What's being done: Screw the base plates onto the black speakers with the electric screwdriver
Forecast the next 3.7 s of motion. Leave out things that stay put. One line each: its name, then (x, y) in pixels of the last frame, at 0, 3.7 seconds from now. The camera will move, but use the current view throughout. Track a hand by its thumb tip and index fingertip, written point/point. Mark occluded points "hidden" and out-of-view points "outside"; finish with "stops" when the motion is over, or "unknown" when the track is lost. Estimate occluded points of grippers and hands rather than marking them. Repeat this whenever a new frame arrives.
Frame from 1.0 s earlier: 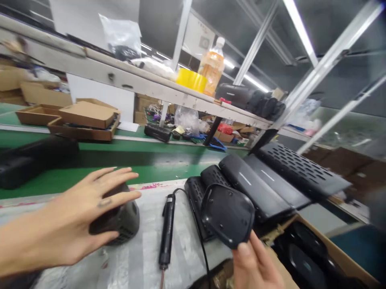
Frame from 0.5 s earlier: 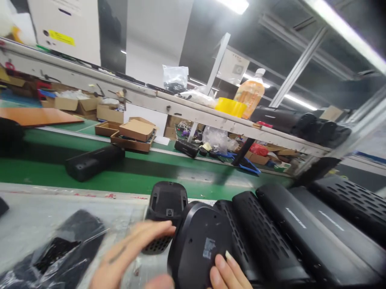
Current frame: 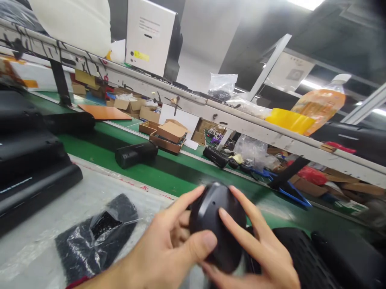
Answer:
black base plate: (218, 226) (206, 211)
left hand: (207, 227)/(203, 195) (201, 185)/(212, 173)
right hand: (214, 256)/(216, 217) (380, 144)/(251, 143)

